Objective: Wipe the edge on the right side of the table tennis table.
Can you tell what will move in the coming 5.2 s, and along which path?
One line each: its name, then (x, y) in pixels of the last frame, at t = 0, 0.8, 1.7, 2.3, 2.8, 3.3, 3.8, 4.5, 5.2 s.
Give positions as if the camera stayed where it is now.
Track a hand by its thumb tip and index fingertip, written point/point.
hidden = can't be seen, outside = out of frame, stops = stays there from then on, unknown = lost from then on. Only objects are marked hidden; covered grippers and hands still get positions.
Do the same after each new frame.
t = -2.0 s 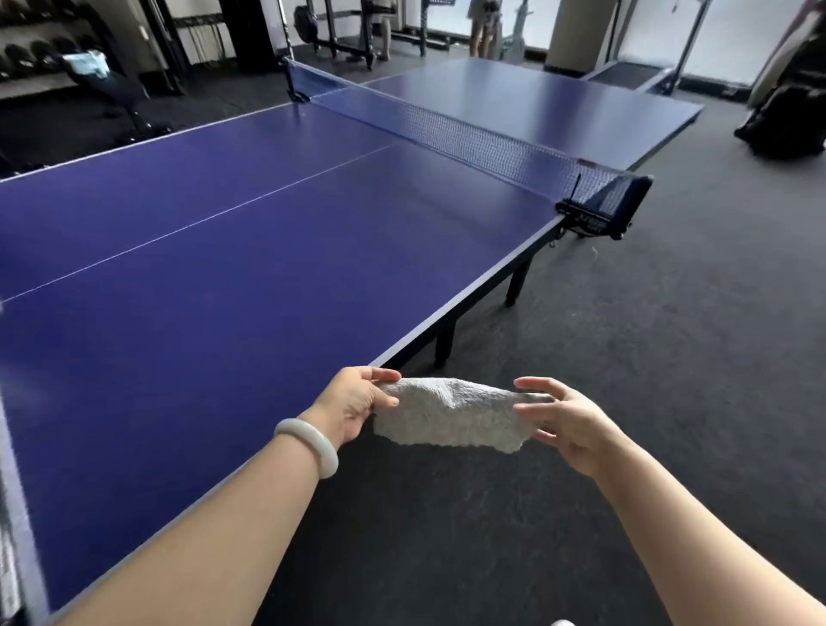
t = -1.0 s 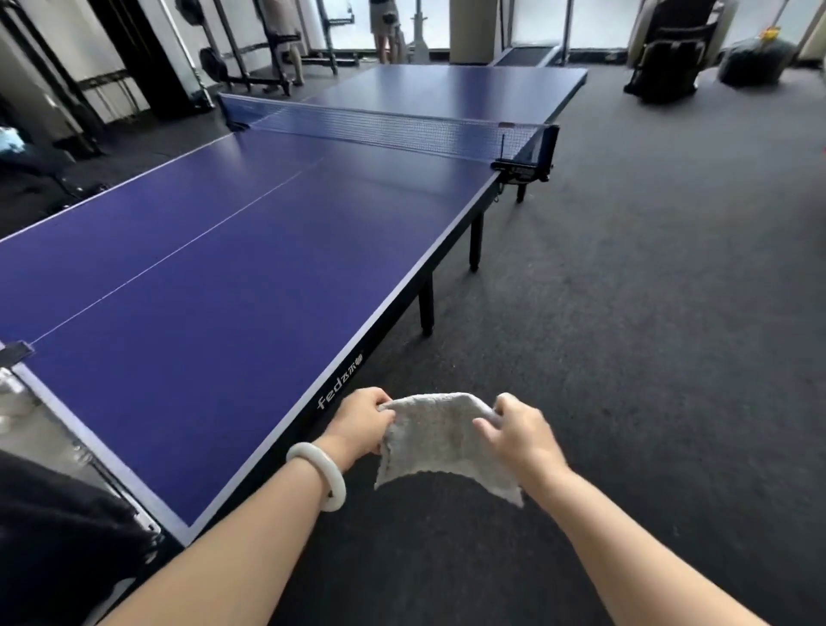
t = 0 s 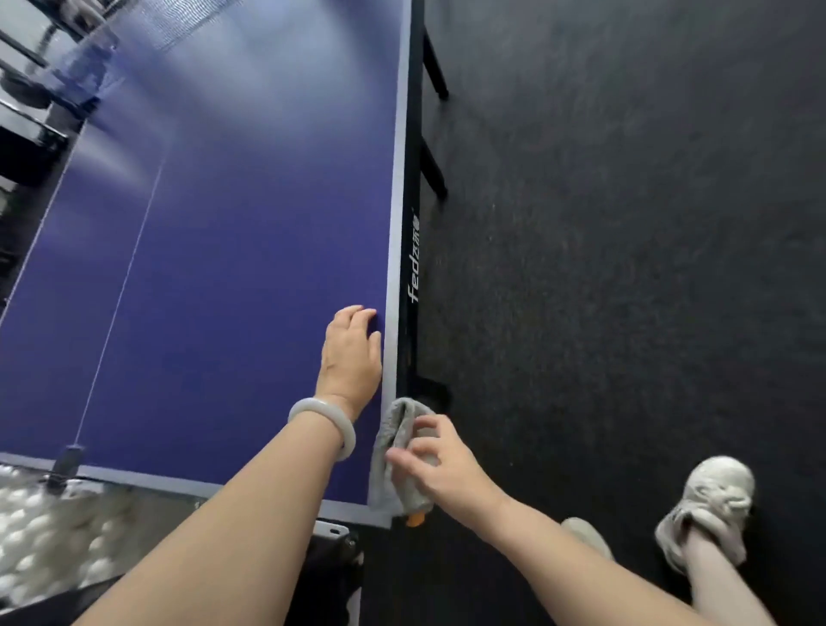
light gray cleaning cloth: (400, 452) (388, 386) (396, 349) (398, 263) (396, 236) (399, 294) (415, 227) (399, 297) (403, 178)
left hand: (372, 332)/(369, 311) (360, 303)/(352, 272) (359, 302)/(356, 273) (346, 246)/(352, 233) (359, 182)/(349, 165) stops
right hand: (391, 447)/(397, 455) (373, 357)/(424, 342) (385, 326)/(421, 322) (386, 245)/(413, 248) (384, 211)/(422, 206) (384, 271)/(415, 268) (410, 206)/(407, 224) (394, 267)/(419, 266) (392, 156)/(418, 167)

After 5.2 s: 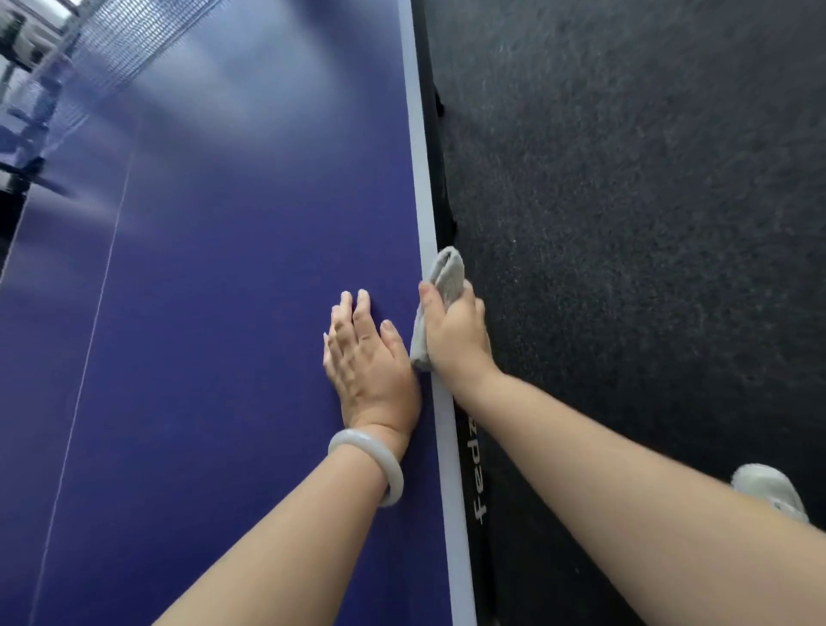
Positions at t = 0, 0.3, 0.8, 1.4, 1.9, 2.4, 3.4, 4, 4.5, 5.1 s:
light gray cleaning cloth: (438, 302) (436, 265) (432, 224) (442, 234) (436, 204) (435, 188) (425, 110) (422, 104) outside (409, 4)
left hand: (381, 324)/(358, 291) (386, 327)/(363, 294) (395, 342)/(371, 311) (389, 133)/(370, 118) (391, 140)/(373, 120) (389, 140)/(374, 121) (390, 139)/(373, 118) (386, 23)/(378, 3) (378, 30)/(377, 2) (380, 26)/(376, 4)
right hand: (422, 281)/(454, 277) (425, 242)/(455, 240) (415, 199)/(435, 209) (467, 165)/(427, 202) (446, 170)/(428, 195) (449, 155)/(430, 179) (414, 66)/(430, 115) (409, 80)/(448, 79) outside outside

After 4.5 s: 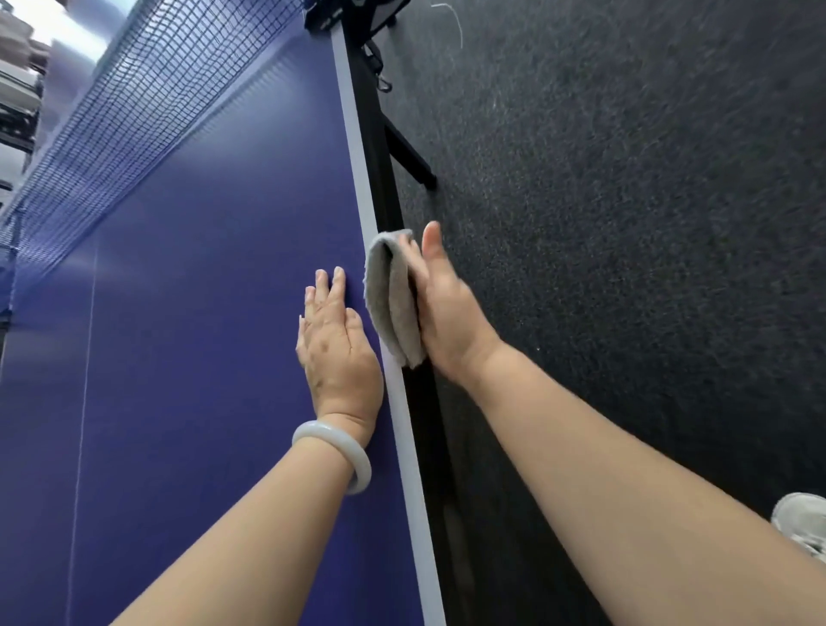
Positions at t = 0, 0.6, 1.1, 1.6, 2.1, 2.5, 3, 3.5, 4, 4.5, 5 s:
light gray cleaning cloth: (392, 297) (379, 252) (383, 250) (380, 237) (373, 194) (349, 99) (343, 65) (341, 53) (341, 57) (352, 90) (354, 116)
left hand: (342, 313)/(335, 268) (343, 313)/(333, 270) (348, 313)/(332, 271) (352, 316)/(336, 275) (329, 196)/(311, 168) stops
right hand: (410, 233)/(367, 255) (384, 236)/(398, 210) (387, 243)/(403, 219) (369, 226)/(400, 212) (359, 186)/(396, 165) (337, 99)/(370, 71) (336, 55)/(363, 46) (337, 46)/(368, 71) (335, 49)/(363, 68) (341, 79)/(366, 69) (346, 103)/(368, 80)

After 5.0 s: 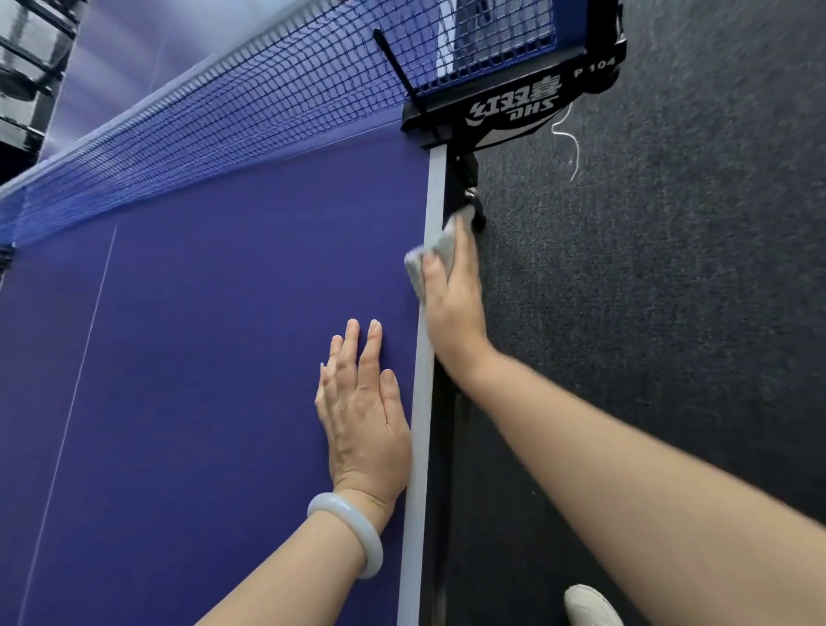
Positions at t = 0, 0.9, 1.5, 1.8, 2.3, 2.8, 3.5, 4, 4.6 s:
light gray cleaning cloth: (432, 258) (424, 368) outside (426, 478) (422, 528) (419, 554) outside outside outside
left hand: (382, 372)/(373, 322) (365, 414)/(362, 369) (349, 621)/(345, 542) (353, 616)/(347, 543) (353, 600)/(343, 540) (352, 599)/(343, 539) (352, 601)/(345, 541) outside outside
right hand: (428, 250)/(460, 216) (413, 370)/(453, 338) outside/(444, 604) (417, 489)/(458, 437) (416, 544)/(457, 484) (416, 571)/(457, 509) outside outside outside

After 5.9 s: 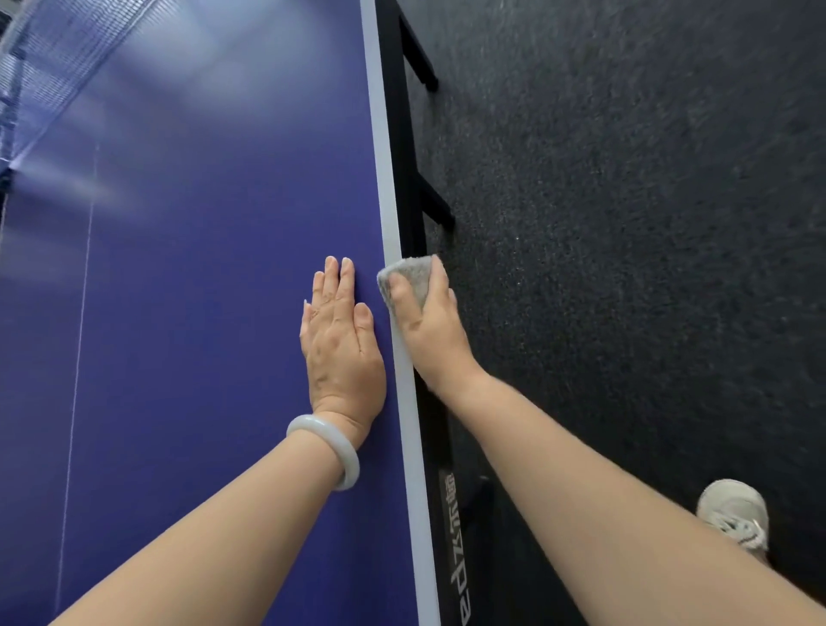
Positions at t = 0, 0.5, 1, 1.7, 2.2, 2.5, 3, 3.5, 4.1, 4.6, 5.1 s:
light gray cleaning cloth: (405, 278) (413, 341) (429, 459) outside (458, 589) (444, 618) outside outside outside outside (430, 571)
left hand: (356, 306)/(343, 260) (353, 305)/(340, 263) (345, 343)/(348, 300) (380, 578)/(366, 513) (382, 586)/(366, 515) (376, 570)/(364, 515) (376, 572)/(362, 516) (376, 574)/(362, 514) (376, 573)/(360, 511) (377, 565)/(360, 505) (377, 566)/(362, 508)
right hand: (389, 272)/(427, 253) (394, 333)/(442, 307) (393, 480)/(446, 413) outside/(469, 550) (427, 620)/(463, 521) outside/(469, 541) outside outside outside outside (423, 587)/(456, 518)

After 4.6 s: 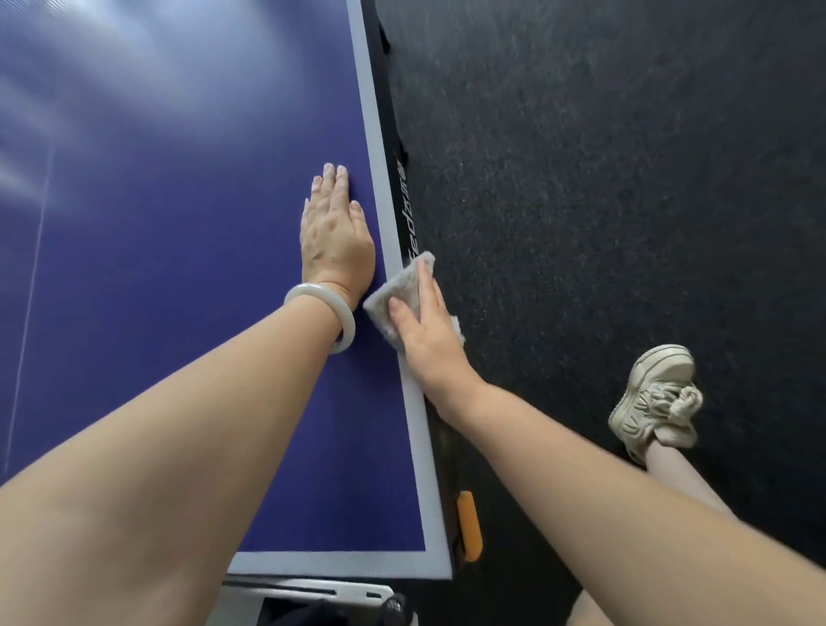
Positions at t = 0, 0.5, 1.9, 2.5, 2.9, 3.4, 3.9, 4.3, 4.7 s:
light gray cleaning cloth: (405, 303) (388, 219) (376, 116) (367, 80) (372, 82) (363, 40) (361, 32) outside outside
left hand: (347, 202)/(333, 165) (347, 207)/(334, 169) (331, 85)/(324, 58) (333, 85)/(326, 58) (336, 86)/(328, 64) (325, 66)/(323, 45) outside outside outside
right hand: (391, 298)/(419, 256) (382, 206)/(407, 190) (371, 99)/(396, 92) (365, 55)/(389, 62) (365, 69)/(388, 64) (357, 19)/(375, 30) (357, 2)/(381, 23) outside outside

